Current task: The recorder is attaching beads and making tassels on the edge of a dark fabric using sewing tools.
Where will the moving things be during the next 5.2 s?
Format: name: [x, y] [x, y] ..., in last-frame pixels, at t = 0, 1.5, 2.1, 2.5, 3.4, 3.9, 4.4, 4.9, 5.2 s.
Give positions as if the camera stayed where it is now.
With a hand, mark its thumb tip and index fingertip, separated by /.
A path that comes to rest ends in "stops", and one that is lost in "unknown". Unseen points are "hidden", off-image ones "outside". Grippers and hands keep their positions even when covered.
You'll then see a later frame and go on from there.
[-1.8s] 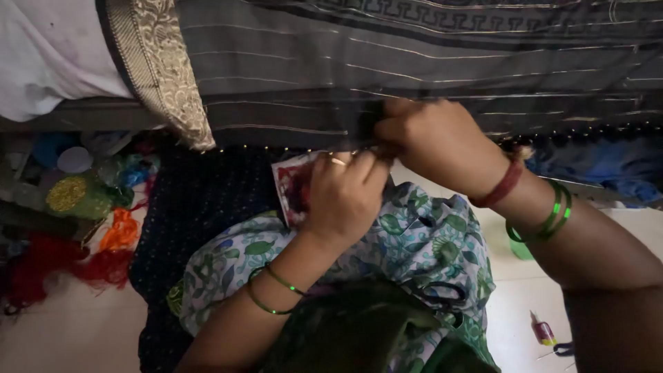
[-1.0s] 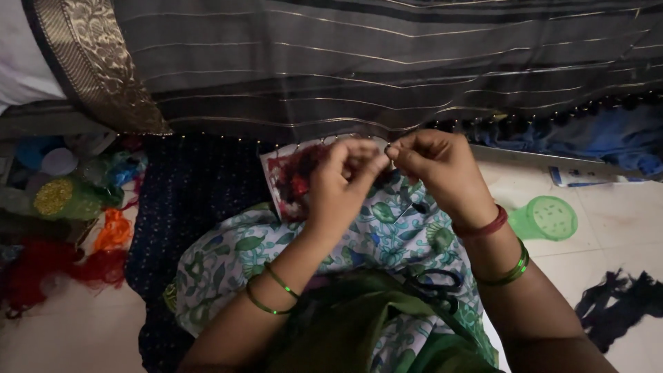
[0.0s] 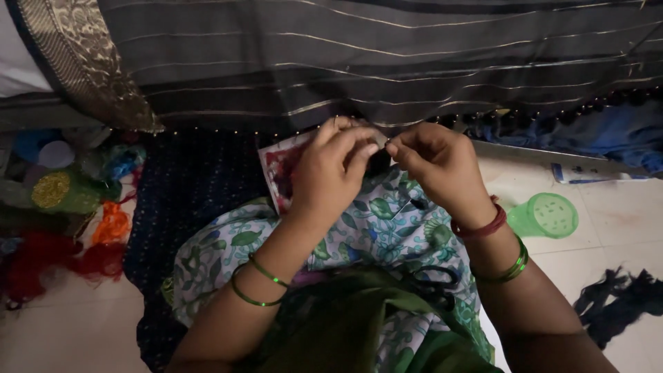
dark saree with gold border: [352, 64] [340, 64] [348, 68] [348, 71] [342, 69] [341, 72] [339, 65] [336, 68] [342, 64]
black thread bundle with needle: [379, 162] [372, 169] [384, 164] [390, 165] [379, 169] [382, 155] [384, 154] [372, 155] [380, 175]
left hand: [373, 143]/[371, 131] [369, 159]/[368, 152] [378, 180]/[381, 175] [384, 169]/[384, 160] [372, 151]/[364, 150] [370, 153]/[367, 156] [380, 161]/[380, 157] [367, 164]/[364, 156] [379, 154]/[376, 155]
right hand: [392, 149]/[394, 148] [387, 161]/[374, 141] [407, 139]/[400, 137] [400, 165]/[399, 164] [411, 166]/[390, 153] [414, 161]/[404, 148] [396, 154]/[396, 143] [381, 162]/[373, 145] [395, 162]/[396, 148]

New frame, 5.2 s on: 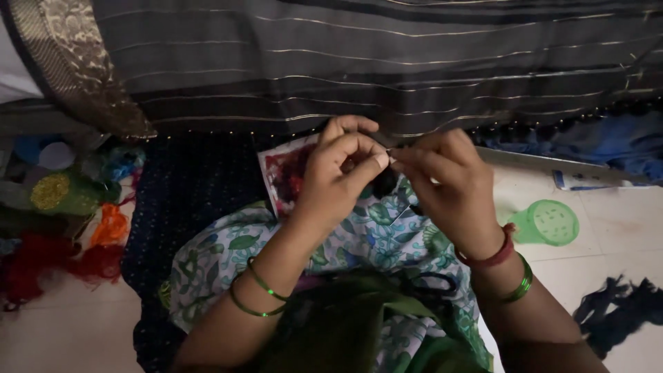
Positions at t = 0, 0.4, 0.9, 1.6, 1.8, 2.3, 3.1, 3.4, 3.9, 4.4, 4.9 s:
dark saree with gold border: [347, 68] [370, 58] [357, 50] [346, 65] [372, 70] [375, 87] [344, 72] [334, 65] [321, 74] stops
black thread bundle with needle: [384, 180] [385, 157] [386, 168] [366, 156] [366, 161] [369, 150] [359, 135] [364, 135] [356, 151] [351, 153] [342, 166]
large dark-handled scissors: [416, 282] [416, 282] [416, 282] [416, 282] [415, 289] [471, 305] [450, 218] [475, 189] [443, 171] [424, 162] [437, 246]
left hand: [383, 159]/[381, 160] [389, 163]/[385, 160] [377, 153]/[371, 154] [371, 168]/[368, 167] [367, 167]/[362, 165] [370, 135]/[367, 129] [351, 128]/[350, 125] [373, 111]/[381, 111] [366, 139]/[366, 140] [367, 143]/[361, 152] [334, 152]/[344, 153]
right hand: [400, 166]/[401, 153] [433, 149]/[444, 134] [419, 155]/[429, 154] [402, 243]/[392, 230] [434, 310]/[421, 294] [487, 323]/[473, 311] [464, 254]/[477, 248] [490, 236]/[511, 224] [460, 213]/[495, 190] [445, 206]/[476, 176] [452, 275]/[452, 255]

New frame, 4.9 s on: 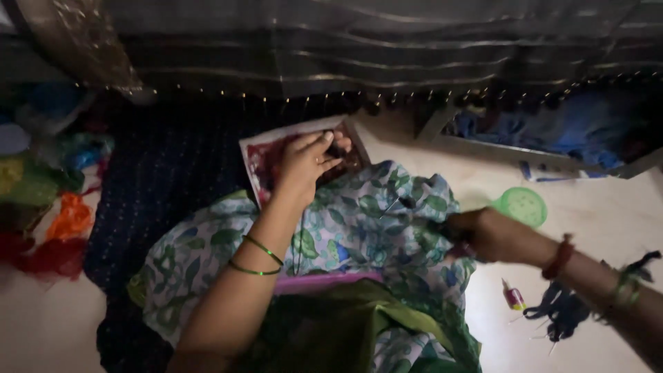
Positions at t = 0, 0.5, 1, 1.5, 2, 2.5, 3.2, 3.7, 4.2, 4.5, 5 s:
dark saree with gold border: [337, 44] [337, 44] [337, 44] [337, 44] [351, 20] [356, 22] [369, 25] [367, 19] [363, 14] [360, 17] [374, 7]
black thread bundle with needle: [336, 150] [338, 173] [349, 176] [387, 181] [410, 187] [404, 157] [398, 135] [396, 131] [393, 132] [396, 134] [401, 161]
large dark-handled scissors: [435, 228] [403, 252] stops
left hand: [328, 135]/[338, 137] [328, 148]/[341, 148] [351, 194]/[347, 162] [344, 202]/[350, 193] [378, 130]/[379, 123] [391, 152]/[390, 143] [385, 160]/[389, 160] [385, 160]/[391, 160] [384, 158]/[389, 157] [383, 160]/[390, 160] [392, 154]/[393, 144]
right hand: [446, 257]/[445, 238] [355, 208]/[348, 189] [358, 173]/[359, 169] [417, 164]/[424, 159] [422, 173]/[424, 161] [412, 165]/[414, 154] [417, 152]/[407, 137] [416, 145]/[409, 138] [412, 142]/[407, 135] [412, 147]/[407, 140] [433, 142]/[435, 137]

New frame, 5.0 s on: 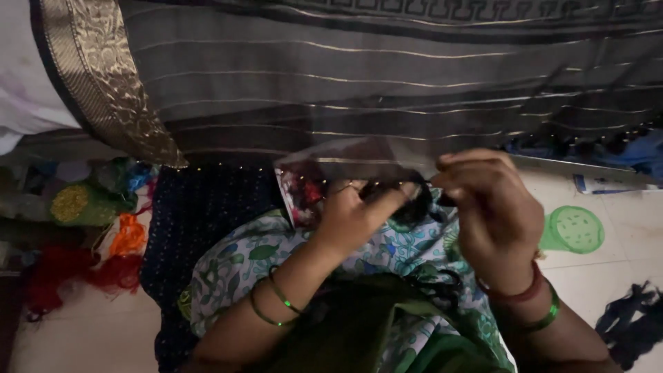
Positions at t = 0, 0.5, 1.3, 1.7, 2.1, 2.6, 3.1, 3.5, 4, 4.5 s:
black thread bundle with needle: [416, 200] [426, 198] [442, 182] [437, 176] [442, 174] [409, 197] [401, 182] [403, 189] [413, 188] [396, 185]
left hand: [408, 190]/[410, 179] [428, 174]/[440, 176] [424, 180]/[431, 187] [418, 173]/[423, 186] [406, 173]/[421, 175] [401, 192]/[409, 190] [393, 182]/[405, 184] [412, 170]/[406, 182] [391, 184]/[398, 173] [393, 179]/[406, 183]
right hand: [449, 183]/[449, 181] [450, 182]/[451, 174] [449, 154]/[470, 159] [454, 139]/[472, 140] [479, 141]/[493, 147] [434, 259]/[433, 238] [415, 166]/[402, 176] [418, 182]/[395, 189] [433, 211]/[417, 221] [402, 204]/[394, 191]

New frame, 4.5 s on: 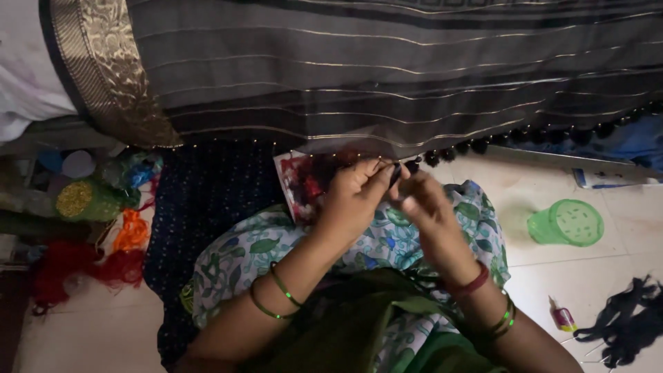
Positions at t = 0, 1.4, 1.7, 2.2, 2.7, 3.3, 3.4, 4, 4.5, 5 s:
dark saree with gold border: [368, 77] [368, 75] [374, 77] [372, 73] [370, 71] [363, 71] [352, 69] [343, 77] [353, 83] [352, 83]
black thread bundle with needle: [395, 176] [408, 172] [405, 171] [632, 85] [549, 141] [387, 175] [386, 180] [377, 166] [381, 188] [381, 176]
left hand: [391, 170]/[405, 175] [401, 166]/[412, 159] [392, 162]/[403, 164] [392, 162]/[397, 162] [393, 165]/[399, 164] [381, 152]/[395, 154] [387, 157]/[398, 157] [368, 149]/[380, 149] [384, 170]/[394, 167] [376, 155]/[390, 159]
right hand: [401, 195]/[393, 183] [409, 170]/[392, 169] [411, 176]/[410, 168] outside [571, 147]/[574, 145] [540, 171]/[532, 173] [478, 173]/[479, 173] [604, 198]/[585, 206] [384, 212]/[369, 172] [405, 228]/[401, 175]

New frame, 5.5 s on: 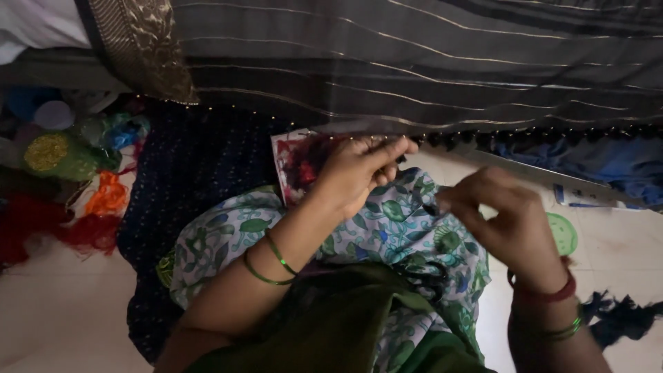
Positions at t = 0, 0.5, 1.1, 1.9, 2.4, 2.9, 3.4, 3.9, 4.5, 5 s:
dark saree with gold border: [383, 62] [401, 48] [400, 45] [410, 48] [430, 42] [408, 53] [405, 53] [417, 50] [402, 47] [427, 45]
black thread bundle with needle: [402, 164] [377, 105] [387, 119] [412, 168] [381, 107] [414, 154] [416, 154] [386, 135] [400, 158] [384, 104]
left hand: [400, 143]/[410, 150] [400, 156]/[401, 158] [400, 153]/[394, 144] [400, 158]/[404, 152] [401, 159]/[404, 147] [400, 161]/[403, 158] [401, 160]/[405, 154] [401, 159]/[402, 149] [389, 155]/[393, 149] [393, 169]/[396, 155]
right hand: [448, 204]/[444, 197] [408, 148]/[380, 128] [400, 121]/[393, 104] [435, 187]/[420, 176] [413, 134]/[404, 132] [440, 161]/[439, 148] [437, 174]/[436, 154] [413, 137]/[395, 130] [423, 190]/[405, 174] [401, 137]/[402, 133]

